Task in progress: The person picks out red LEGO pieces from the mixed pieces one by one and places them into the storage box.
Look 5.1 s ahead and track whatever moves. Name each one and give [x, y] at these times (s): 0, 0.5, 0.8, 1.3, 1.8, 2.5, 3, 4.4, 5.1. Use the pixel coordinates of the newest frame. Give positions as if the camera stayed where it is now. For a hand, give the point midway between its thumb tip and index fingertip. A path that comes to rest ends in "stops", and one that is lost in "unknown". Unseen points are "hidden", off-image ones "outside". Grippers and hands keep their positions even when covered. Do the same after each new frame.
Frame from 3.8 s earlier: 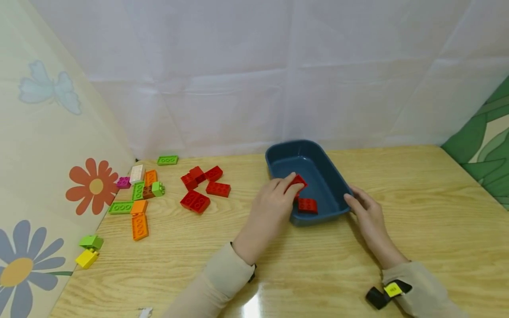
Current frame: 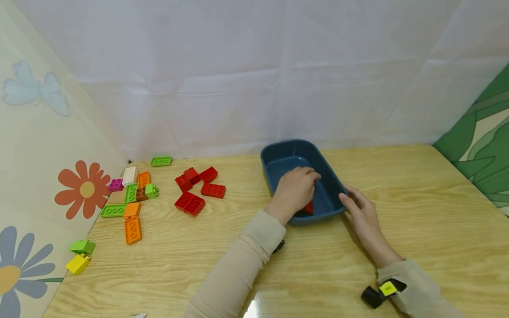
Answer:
red LEGO brick: [195, 206] [195, 206] [195, 206] [195, 206] [195, 206] [195, 206] [195, 206] [204, 199] [211, 192]
left hand: [327, 180] [332, 173] [332, 174] [316, 173] [282, 185] [237, 194] [217, 198] [218, 199] [224, 192]

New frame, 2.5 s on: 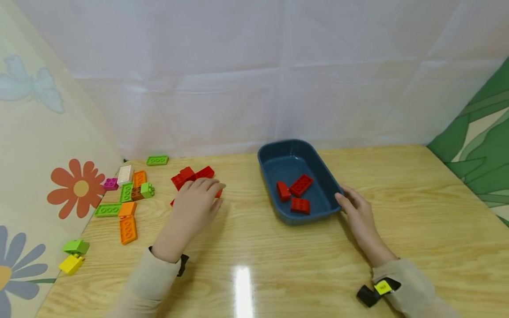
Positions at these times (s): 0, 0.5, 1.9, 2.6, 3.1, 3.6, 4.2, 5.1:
red LEGO brick: [192, 205] [192, 205] [201, 198] [208, 191] [215, 190] [228, 193] [244, 189] [271, 181]
left hand: [234, 194] [214, 198] [215, 198] [221, 192] [229, 190] [241, 192] [256, 188] [285, 180]

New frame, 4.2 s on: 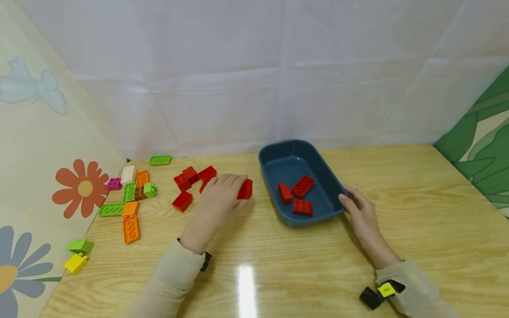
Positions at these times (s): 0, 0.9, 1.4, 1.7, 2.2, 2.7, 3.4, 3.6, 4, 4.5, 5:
red LEGO brick: [245, 189] [272, 182] [279, 173] [279, 172] [278, 166] [280, 169] [283, 174] [285, 176] [286, 177] [281, 175] [281, 175]
left hand: [258, 189] [287, 180] [295, 172] [294, 171] [290, 165] [291, 168] [292, 173] [293, 173] stops

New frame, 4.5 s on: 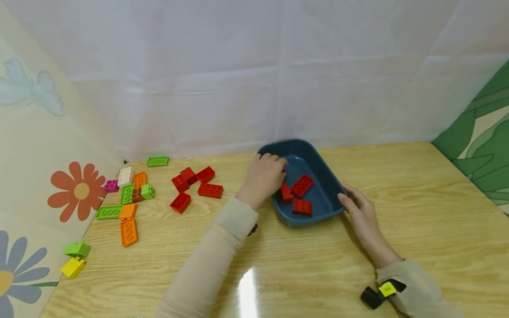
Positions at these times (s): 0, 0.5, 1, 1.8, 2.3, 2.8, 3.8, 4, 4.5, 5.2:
red LEGO brick: [181, 202] [181, 202] [181, 202] [181, 202] [181, 202] [183, 201] [182, 200] [182, 198] [181, 190] [208, 175]
left hand: [296, 169] [295, 170] [275, 176] [208, 180] [191, 193] [193, 201] [193, 205] [193, 204] [194, 195] [222, 177]

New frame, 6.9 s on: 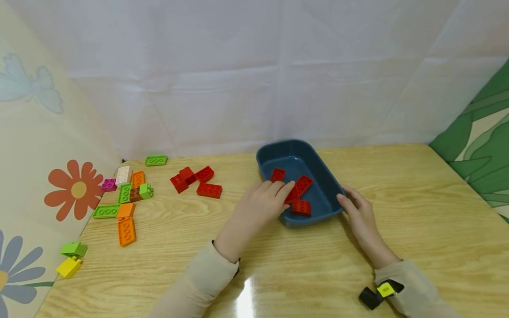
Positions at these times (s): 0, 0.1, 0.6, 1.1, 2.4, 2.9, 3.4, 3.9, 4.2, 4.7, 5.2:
red LEGO brick: [291, 194] [294, 195] [298, 197] [299, 200] hidden [284, 205] stops
left hand: [302, 194] [305, 195] [309, 199] [310, 202] [309, 194] [289, 184] [265, 178] [240, 179] [232, 181] [227, 184] [227, 190]

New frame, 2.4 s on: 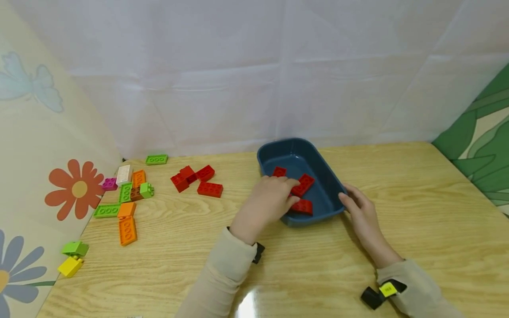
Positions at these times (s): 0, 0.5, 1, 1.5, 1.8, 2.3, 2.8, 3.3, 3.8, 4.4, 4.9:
red LEGO brick: [210, 189] [210, 189] [210, 189] [210, 189] [210, 189] [210, 189] [218, 192] [224, 188] [226, 191] [228, 185] [232, 178]
left hand: [310, 193] [290, 183] [266, 177] [241, 178] [233, 180] [227, 183] [228, 189] [231, 188] [232, 190] [235, 184] [240, 178]

